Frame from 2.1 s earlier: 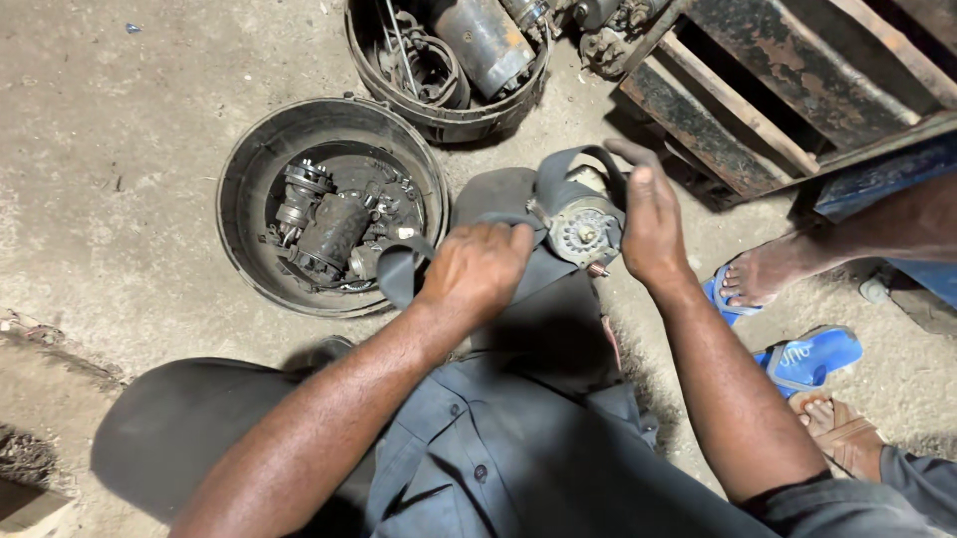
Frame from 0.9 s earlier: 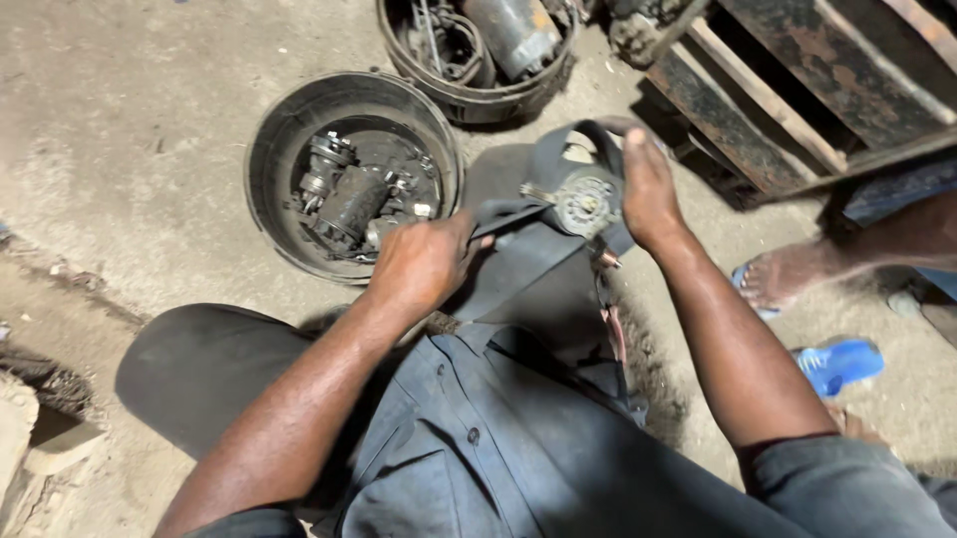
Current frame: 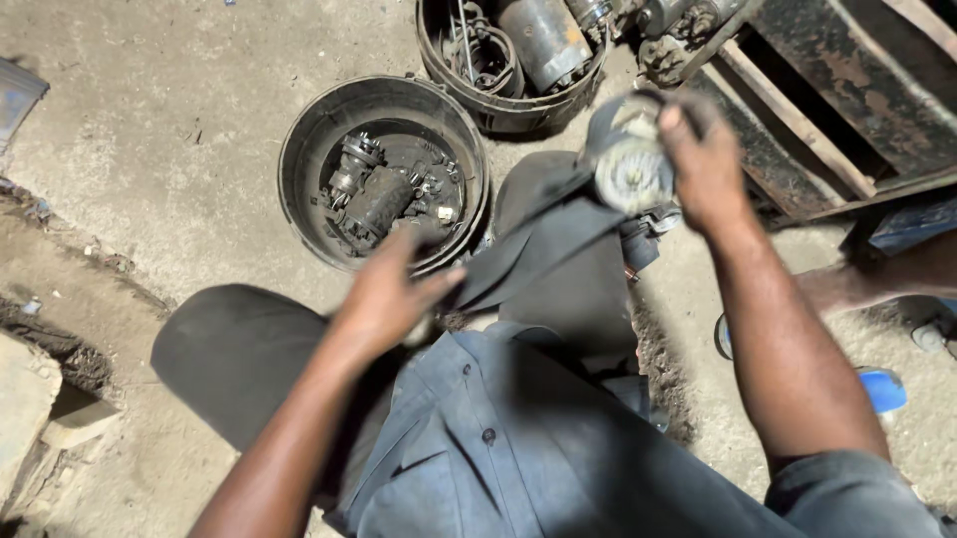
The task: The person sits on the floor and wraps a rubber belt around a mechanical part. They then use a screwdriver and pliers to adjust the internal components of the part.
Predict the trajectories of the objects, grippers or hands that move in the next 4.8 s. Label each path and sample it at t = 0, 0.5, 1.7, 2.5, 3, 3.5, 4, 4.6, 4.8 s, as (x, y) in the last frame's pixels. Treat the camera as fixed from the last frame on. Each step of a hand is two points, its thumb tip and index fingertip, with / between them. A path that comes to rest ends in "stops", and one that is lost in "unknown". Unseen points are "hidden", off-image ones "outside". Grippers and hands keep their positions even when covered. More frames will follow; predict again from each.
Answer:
cylindrical metal starter motor: (634, 170) (686, 115) (628, 117) (646, 107) (637, 111) (636, 122) (631, 131) (620, 180) (607, 187)
wide grey rubber belt: (546, 242) (626, 186) (566, 213) (606, 191) (577, 194) (560, 204) (545, 195) (562, 208) (550, 219)
left hand: (465, 275)/(440, 233) (602, 172)/(608, 153) (588, 136)/(563, 140) (575, 165)/(558, 155) (521, 188)/(508, 183) (519, 49)/(487, 50) (562, 46)/(544, 32) (529, 126)/(503, 109) (540, 148)/(524, 142)
right hand: (663, 105)/(663, 93) (725, 28)/(731, 22) (636, 58)/(614, 88) (667, 7)/(641, 46) (655, 4)/(631, 29) (664, 16)/(625, 34) (657, 60)/(641, 49) (653, 119)/(627, 131) (650, 131)/(629, 138)

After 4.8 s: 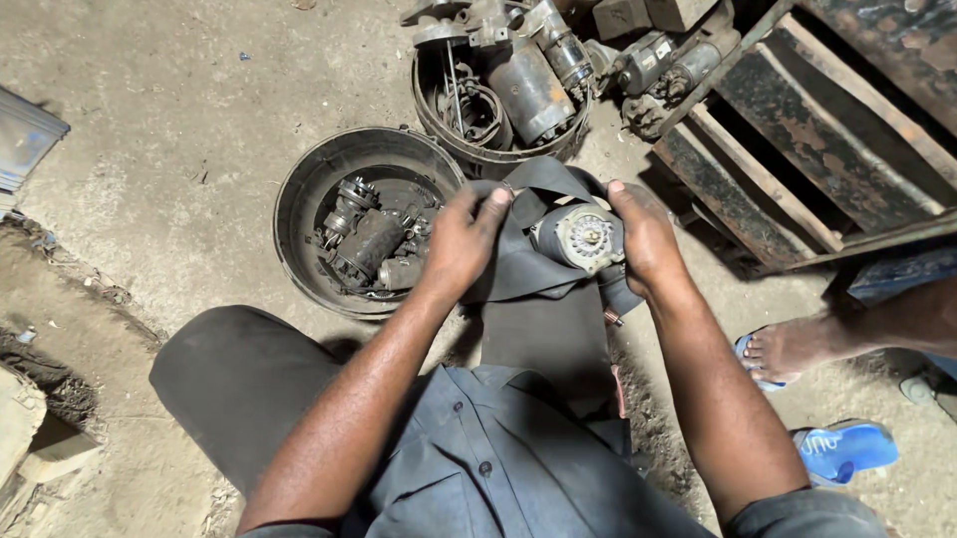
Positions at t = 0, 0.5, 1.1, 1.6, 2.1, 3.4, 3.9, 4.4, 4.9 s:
cylindrical metal starter motor: (580, 236) (588, 249) (637, 249) (679, 261) (649, 274) (610, 257) (642, 214) (596, 195) (605, 200)
wide grey rubber belt: (523, 266) (521, 275) (556, 275) (593, 286) (554, 294) (519, 234) (571, 253) (608, 265) (571, 227)
left hand: (510, 200)/(497, 193) (497, 220)/(501, 211) (412, 308)/(419, 313) (424, 332)/(427, 333) (424, 344)/(423, 343) (428, 269)/(448, 191) (536, 249)/(552, 212) (537, 304)/(532, 298) (587, 73)/(548, 96)
right hand: (618, 185)/(600, 190) (629, 201)/(600, 204) (675, 206)/(652, 203) (688, 250)/(670, 250) (696, 231)/(675, 228) (612, 267)/(713, 159) (686, 216)/(657, 176) (665, 208)/(626, 187) (649, 193)/(613, 173)

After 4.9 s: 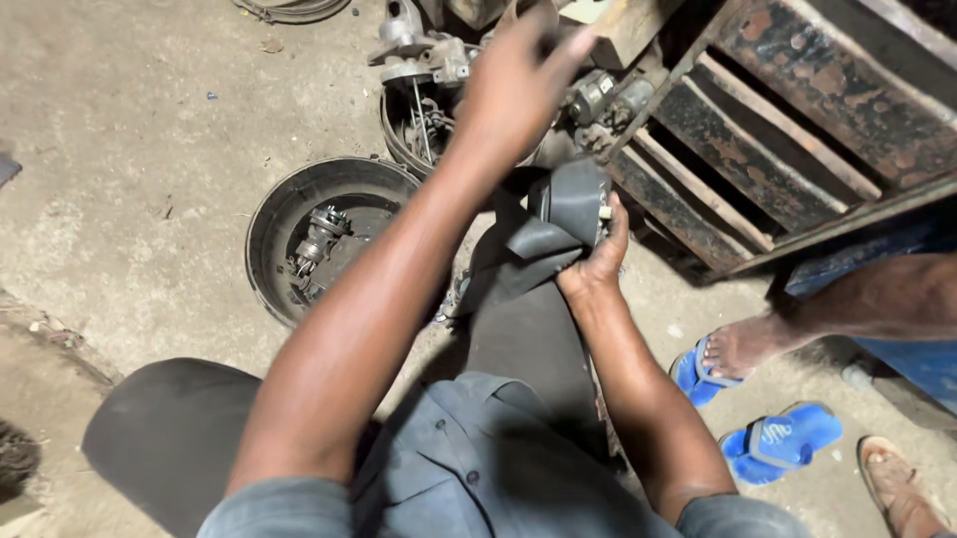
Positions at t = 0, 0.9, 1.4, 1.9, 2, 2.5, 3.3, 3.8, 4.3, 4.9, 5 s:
cylindrical metal starter motor: (580, 205) (545, 203) (544, 175) (540, 193) (535, 209) (537, 213) (531, 223) (533, 202) (535, 196) (528, 229) (526, 233)
wide grey rubber belt: (550, 232) (516, 195) (517, 190) (524, 204) (520, 205) (539, 197) (504, 208) (457, 274) (546, 259) (513, 269) (513, 270)
left hand: (561, 83)/(526, 107) (533, 249)/(529, 234) (515, 259)/(494, 262) (474, 220)/(487, 223) (480, 190)/(494, 201) (507, 195)/(486, 158) (485, 224)/(457, 159) (421, 444)/(450, 383) (498, 213)/(465, 182) (498, 204)/(467, 234) (495, 203)/(462, 237)
right hand: (619, 195)/(585, 180) (576, 156)/(551, 150) (563, 132)/(545, 128) (565, 148)/(530, 138) (563, 158)/(526, 145) (570, 167)/(521, 158) (537, 192)/(507, 167) (554, 146)/(527, 133) (569, 149)/(532, 124) (526, 184)/(495, 147) (529, 184)/(489, 151)

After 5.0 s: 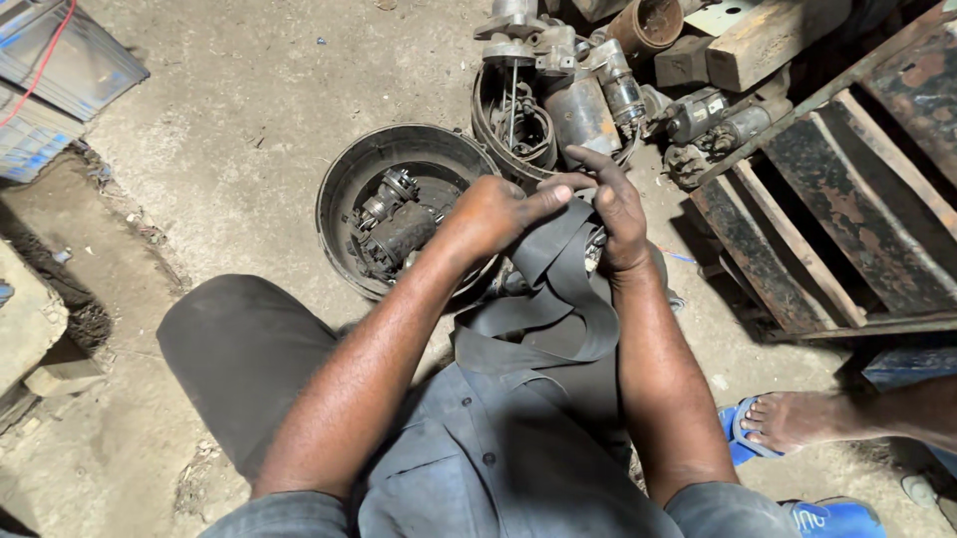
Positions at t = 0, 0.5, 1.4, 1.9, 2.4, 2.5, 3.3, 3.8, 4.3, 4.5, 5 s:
cylindrical metal starter motor: (588, 242) (576, 218) (539, 232) (572, 192) (571, 203) (571, 212) (557, 233) (505, 253) (496, 262) (522, 284) (540, 263)
wide grey rubber belt: (564, 276) (547, 271) (525, 297) (511, 246) (523, 246) (514, 263) (513, 283) (464, 302) (455, 286) (468, 306) (513, 301)
left hand: (563, 203)/(520, 231) (517, 141)/(528, 164) (492, 150)/(485, 161) (477, 256)/(474, 222) (488, 170)/(486, 134) (500, 189)/(511, 141) (513, 212)/(518, 174) (505, 213)/(503, 209) (469, 191)/(463, 201) (484, 203)/(470, 190) (512, 254)/(500, 252)
right hand: (605, 192)/(571, 149) (590, 219)/(558, 141) (535, 202)/(547, 176) (578, 162)/(591, 151) (596, 165)/(588, 153) (597, 174)/(583, 156) (568, 177)/(551, 173) (493, 218)/(486, 219) (497, 232)/(538, 231) (520, 248)/(552, 244) (571, 224)/(552, 228)

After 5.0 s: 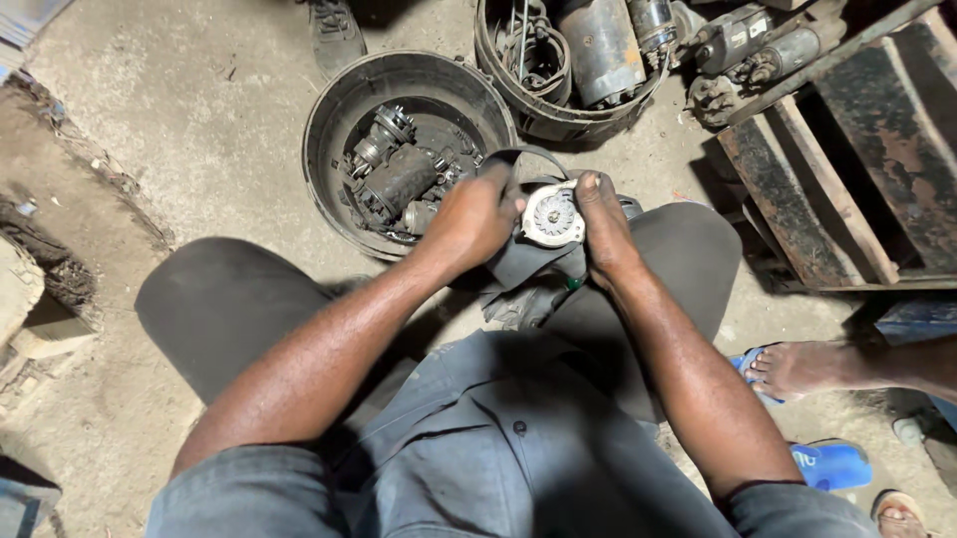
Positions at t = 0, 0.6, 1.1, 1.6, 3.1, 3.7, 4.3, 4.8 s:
cylindrical metal starter motor: (553, 218) (552, 215) (552, 208) (540, 218) (546, 242) (536, 228) (456, 154) (374, 101)
wide grey rubber belt: (523, 262) (493, 198) (482, 200) (477, 179) (497, 206) (469, 182) (484, 221) (438, 158)
left hand: (524, 209)/(509, 206) (558, 230)/(532, 189) (567, 236)/(521, 187) (562, 268)/(525, 178) (563, 294)/(531, 220) (553, 272)/(518, 200) (488, 190)/(444, 122) (420, 136)/(338, 55)
right hand: (592, 175)/(567, 177) (599, 179)/(589, 139) (581, 197)/(580, 159) (563, 197)/(561, 150) (574, 252)/(569, 234) (544, 264)/(560, 212) (484, 246)/(513, 195) (416, 176)/(436, 128)

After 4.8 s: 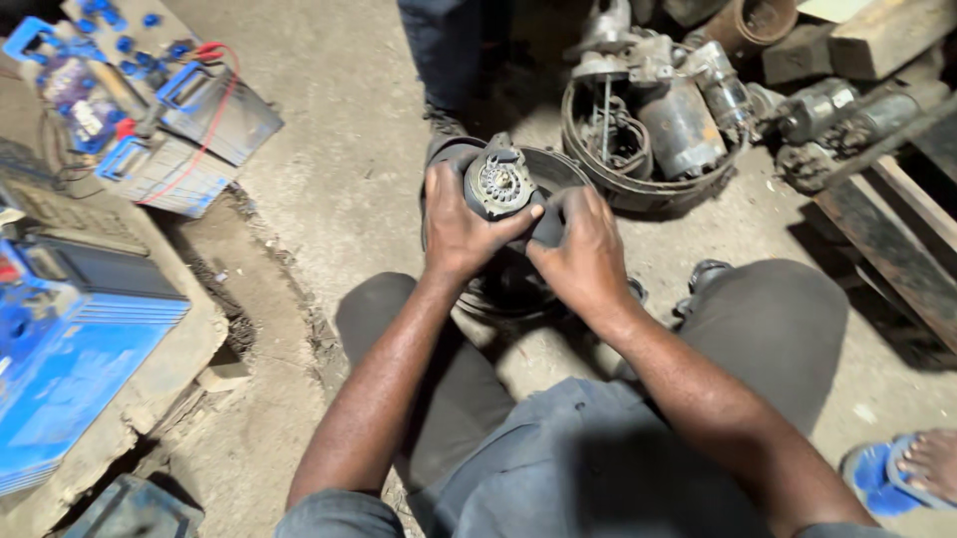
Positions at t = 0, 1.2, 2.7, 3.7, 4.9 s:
cylindrical metal starter motor: (499, 184) (409, 225) (379, 229) (389, 236) (340, 258)
wide grey rubber belt: (547, 224) (449, 241) (432, 236) (460, 268) (416, 282)
left hand: (533, 208)/(476, 154) (398, 180)/(396, 185) (387, 174)/(393, 188) (382, 153)/(390, 182) (345, 188)/(352, 200)
right hand: (528, 240)/(547, 201) (432, 256)/(431, 250) (426, 260)/(447, 250) (398, 218)/(391, 168) (747, 251)/(754, 231)

